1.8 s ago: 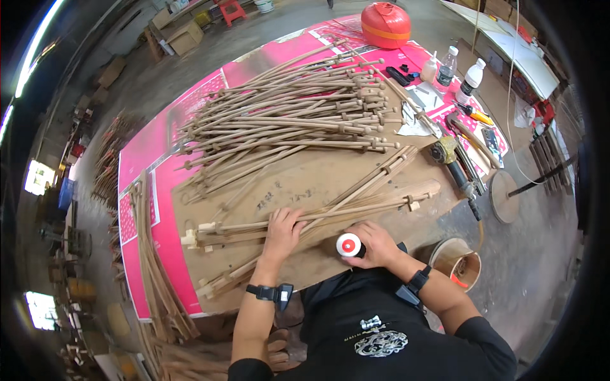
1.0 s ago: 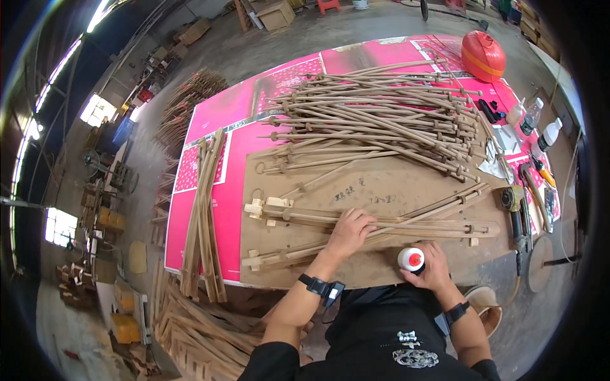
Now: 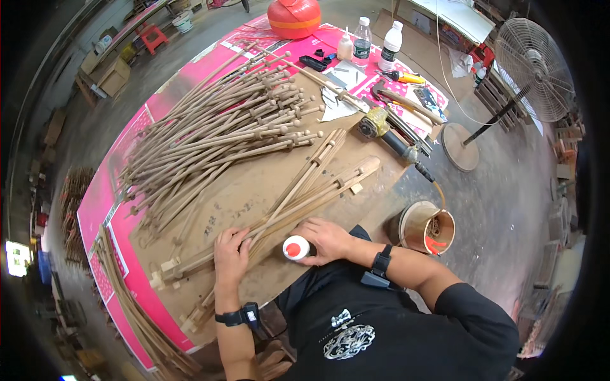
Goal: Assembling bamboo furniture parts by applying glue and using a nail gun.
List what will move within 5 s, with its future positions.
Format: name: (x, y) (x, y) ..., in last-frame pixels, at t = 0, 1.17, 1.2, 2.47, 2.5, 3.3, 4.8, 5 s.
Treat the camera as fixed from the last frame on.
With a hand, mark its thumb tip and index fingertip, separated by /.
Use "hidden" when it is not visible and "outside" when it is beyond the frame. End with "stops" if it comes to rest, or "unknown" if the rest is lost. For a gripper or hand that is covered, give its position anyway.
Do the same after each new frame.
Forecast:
white glue bottle with red nozzle: (296, 249) (398, 202) (399, 202) (378, 193) (377, 193) (372, 192) (301, 242) (299, 242)
right hand: (301, 260)/(293, 236) (392, 222)/(403, 195) (394, 220)/(405, 193) (373, 206)/(386, 177) (373, 206)/(386, 178) (369, 204)/(378, 177) (321, 249)/(299, 233) (319, 249)/(296, 234)

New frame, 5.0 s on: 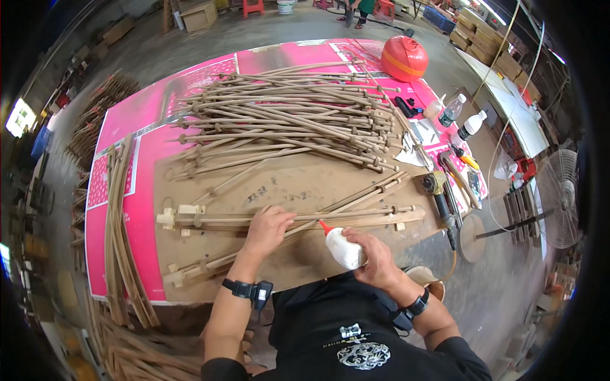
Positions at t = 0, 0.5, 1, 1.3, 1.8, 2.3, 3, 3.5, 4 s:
white glue bottle with red nozzle: (343, 248) (343, 255) (284, 248) (220, 244) (210, 238) (212, 237) (312, 208) (388, 244) (349, 259)
left hand: (291, 222)/(293, 216) (292, 221)/(295, 216) (303, 223)/(303, 215) (301, 219)/(300, 204) (306, 208)/(309, 195) unknown
right hand: (354, 262)/(349, 238) (353, 268)/(350, 243) (300, 263)/(308, 228) (254, 253)/(236, 226) (248, 245)/(222, 225) (246, 243)/(222, 223) (337, 195)/(323, 194) (390, 264)/(374, 242) (332, 269)/(342, 248)

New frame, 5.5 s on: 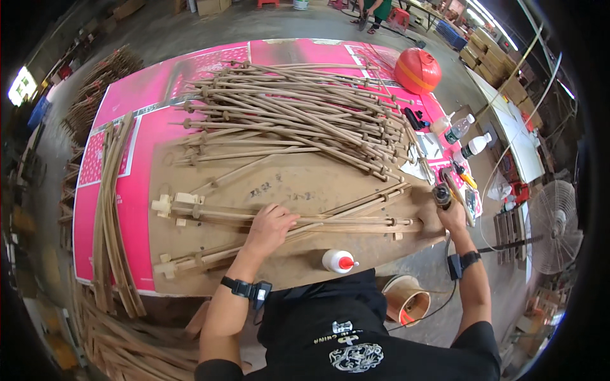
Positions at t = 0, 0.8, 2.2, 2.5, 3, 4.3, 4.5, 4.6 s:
yellow and black pneumatic nail gun: (443, 197) (356, 211) (361, 217) (361, 221) (436, 212) (433, 217) stops
crossed wooden ski and pole assembly: (307, 225) (307, 225) (307, 225) (307, 225) (300, 223) (260, 198) (253, 206) (251, 207)
left hand: (293, 224)/(298, 218) (297, 223)/(300, 217) (294, 224)/(301, 218) (295, 223)/(300, 217) (297, 231)/(296, 212) (261, 241)/(258, 203) (254, 257)/(248, 221) (253, 259)/(247, 222)
right hand: (441, 209)/(447, 202) (354, 229)/(352, 214) (364, 237)/(359, 222) (363, 238)/(364, 228) (427, 228)/(429, 219) (415, 227)/(426, 208) stops

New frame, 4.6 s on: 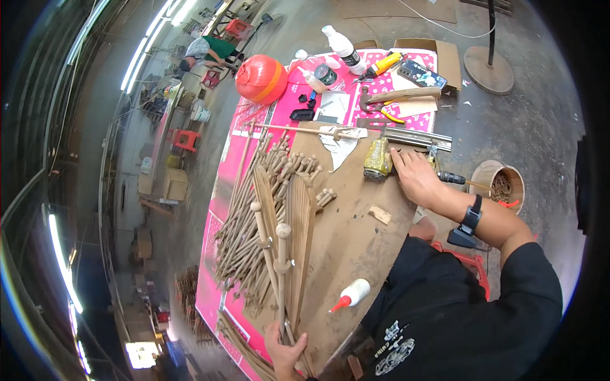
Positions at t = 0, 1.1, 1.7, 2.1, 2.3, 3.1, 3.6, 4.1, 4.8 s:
crossed wooden ski and pole assembly: (288, 310) (333, 335) (336, 333) (345, 330) (347, 330) (342, 319) hidden hidden hidden
left hand: (306, 336)/(285, 324) (347, 353)/(323, 343) (351, 348)/(325, 341) (363, 341)/(337, 340) (367, 341)/(345, 342) (346, 339)/(339, 314) unknown
right hand: (406, 180)/(394, 150) (358, 344)/(343, 330) (351, 336)/(345, 322) (340, 314)/(343, 309) (341, 322)/(347, 315) (347, 325)/(354, 309) (500, 190)/(497, 200) (490, 201)/(491, 202) (498, 193)/(498, 192)

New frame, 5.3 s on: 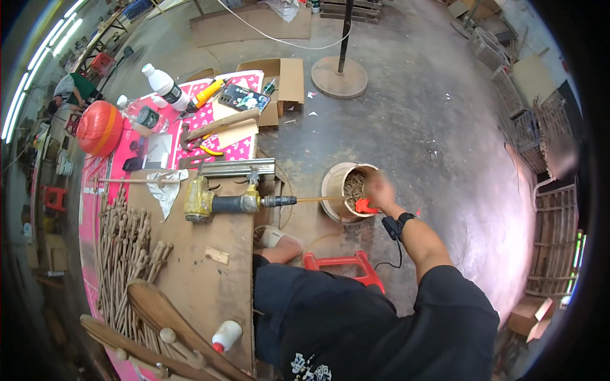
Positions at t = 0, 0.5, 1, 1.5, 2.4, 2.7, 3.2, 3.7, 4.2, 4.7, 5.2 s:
crossed wooden ski and pole assembly: hidden (245, 367) (247, 366) (249, 362) (250, 362) (234, 346) (204, 367) (202, 367) (147, 322) (132, 304) (113, 327)
tan rubber band: hidden (312, 205) (194, 258) (200, 346) (197, 343) (165, 335) (135, 252) hidden hidden hidden hidden
right hand: (370, 191)/(371, 182) (329, 208)/(330, 202) (212, 279)/(180, 253) (252, 369)/(174, 339) (143, 280)/(156, 277) (175, 333)/(172, 337) (258, 366)/(235, 352) outside/(209, 372) (140, 330)/(135, 310) (114, 361)/(119, 346) outside/(107, 377)

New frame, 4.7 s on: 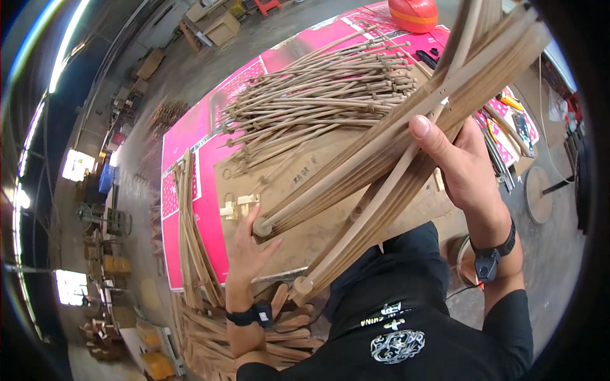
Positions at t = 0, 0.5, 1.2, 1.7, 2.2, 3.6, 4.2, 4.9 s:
crossed wooden ski and pole assembly: (424, 124) (403, 107) (301, 88) (300, 69) (159, 158) (140, 347) (148, 322) (149, 307)
tan rubber band: (229, 198) (229, 198) (229, 198) (229, 198) hidden (226, 196) (214, 236) (221, 271)
left hand: (279, 242)/(256, 206) (267, 260)/(272, 217) (267, 278)/(310, 239) (273, 278)/(309, 239) (204, 228)/(214, 203) (184, 327)/(178, 326) (188, 305)/(183, 300) (186, 287)/(183, 278)
right hand: (418, 120)/(404, 120) (378, 123)/(363, 106) (243, 138)/(274, 118) (321, 107)/(324, 107) (491, 219)/(486, 223) (248, 196)/(241, 193) (245, 218)/(242, 220) (258, 275)/(245, 241)

